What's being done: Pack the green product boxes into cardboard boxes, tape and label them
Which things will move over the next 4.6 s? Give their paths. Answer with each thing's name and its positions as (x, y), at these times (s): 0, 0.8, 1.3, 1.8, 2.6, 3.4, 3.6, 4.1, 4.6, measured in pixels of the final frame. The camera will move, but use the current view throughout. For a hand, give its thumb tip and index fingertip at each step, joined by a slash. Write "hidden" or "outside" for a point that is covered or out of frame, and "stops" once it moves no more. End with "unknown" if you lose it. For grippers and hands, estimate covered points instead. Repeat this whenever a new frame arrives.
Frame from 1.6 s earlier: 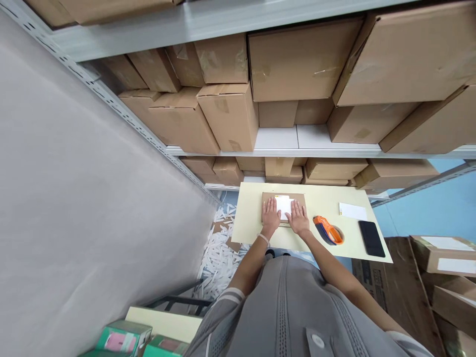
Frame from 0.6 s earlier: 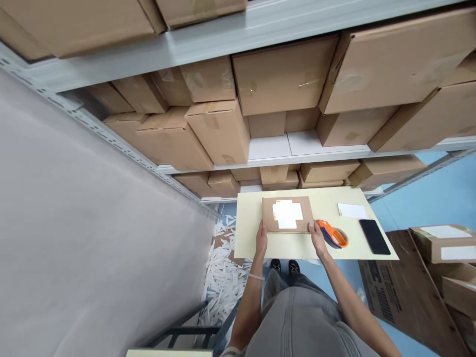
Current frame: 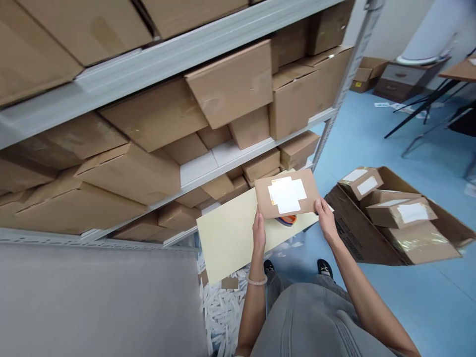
labeled flat cardboard parcel: (287, 194) (388, 192) (379, 194) stops
left hand: (260, 213)/(258, 204) (415, 202)/(397, 196) (396, 210)/(377, 204) (336, 211)/(321, 205) (243, 278)/(238, 272) (267, 287)/(260, 284) (280, 337)/(274, 335) outside unknown
right hand: (317, 200)/(313, 194) outside outside (431, 191)/(420, 183) (317, 211)/(317, 203) (304, 239)/(301, 239) (291, 253)/(287, 252) (258, 335)/(246, 316) outside

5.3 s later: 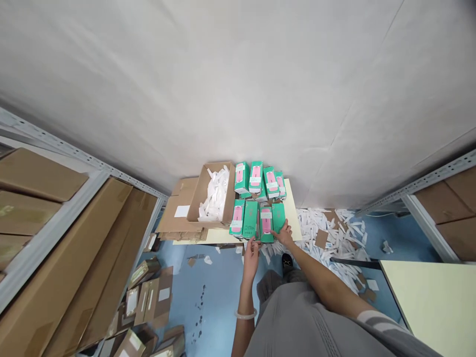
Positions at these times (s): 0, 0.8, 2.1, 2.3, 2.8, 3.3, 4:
green product box: (283, 220) (284, 219) outside outside outside outside outside
left hand: (257, 241)/(256, 237) (267, 231)/(267, 227) outside outside outside outside outside

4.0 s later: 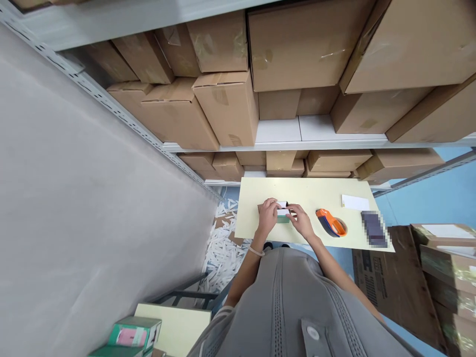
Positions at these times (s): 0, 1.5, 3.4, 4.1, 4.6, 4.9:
green product box: (283, 212) (295, 221) (283, 224) stops
pale green bottle with steel lid: hidden (296, 211) (327, 211) (283, 200) (301, 193) (290, 201)
left hand: (276, 209)/(282, 208) (298, 230)/(293, 204) (311, 211)/(307, 204) (273, 194)/(284, 188) (279, 194)/(285, 188) (290, 195)/(296, 193)
right hand: (288, 214)/(284, 209) (295, 224)/(295, 212) (330, 199)/(335, 198) (307, 209)/(279, 218) (301, 216)/(311, 195) (296, 220)/(303, 199)

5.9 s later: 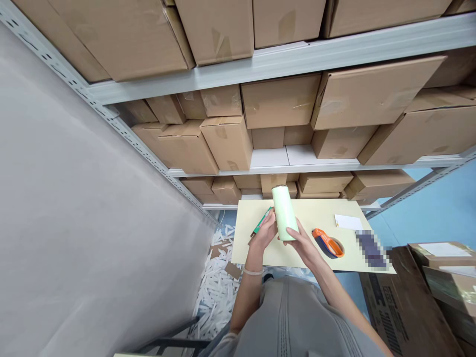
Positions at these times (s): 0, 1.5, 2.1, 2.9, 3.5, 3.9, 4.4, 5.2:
green product box: (261, 222) (261, 222) (261, 222) (261, 222) (261, 222) (261, 222) (261, 222) (262, 210)
pale green bottle with steel lid: (284, 213) hidden (292, 218) (289, 216) (284, 217) (288, 235) (291, 237) (298, 234)
left hand: (276, 213)/(282, 208) (276, 212)/(279, 203) (300, 233)/(291, 211) (273, 209)/(286, 207) (292, 228)/(283, 211) (279, 247)/(269, 227) unknown

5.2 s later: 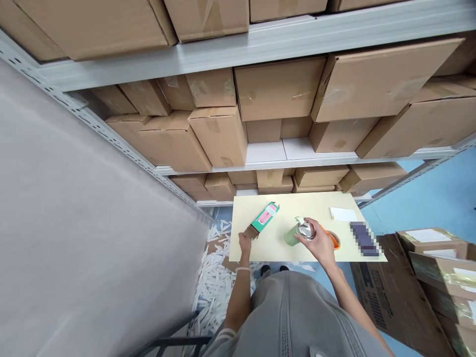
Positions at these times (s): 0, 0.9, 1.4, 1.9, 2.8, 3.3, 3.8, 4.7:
green product box: (265, 216) (285, 234) (278, 241) (282, 238) (284, 232) (286, 231) (285, 232) (287, 237)
pale green bottle with steel lid: (299, 233) (292, 223) (284, 232) (288, 230) (287, 230) hidden hidden hidden
left hand: (249, 229)/(248, 233) (263, 225)/(258, 228) (266, 227)/(262, 229) (268, 226)/(264, 228) (268, 225)/(264, 227) (269, 223)/(266, 226) (289, 230)/(280, 221) (295, 243)/(290, 226)
right hand: (299, 232)/(305, 221) (295, 224)/(303, 209) (287, 237)/(282, 225) (288, 232)/(287, 221) (292, 226)/(289, 222) (289, 232)/(285, 225) (286, 237)/(282, 230) (285, 247)/(284, 230)

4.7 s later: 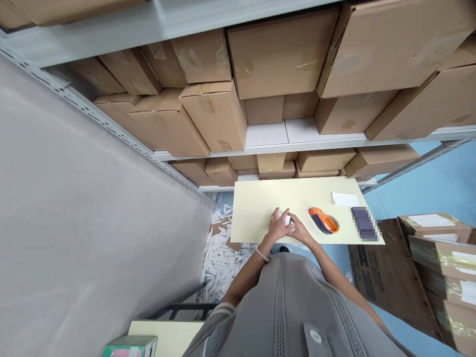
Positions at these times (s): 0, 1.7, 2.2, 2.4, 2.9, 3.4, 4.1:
green product box: (285, 221) (244, 196) (239, 191) (238, 190) (240, 193) (240, 193) hidden
left hand: (293, 227)/(289, 211) (240, 193)/(236, 191) (233, 185)/(232, 184) (233, 186)/(231, 185) (223, 205)/(221, 204) outside unknown
right hand: (283, 231)/(284, 214) (243, 192)/(243, 191) (236, 184)/(238, 185) (236, 183)/(240, 185) (264, 188)/(263, 187) (269, 250)/(263, 241) outside

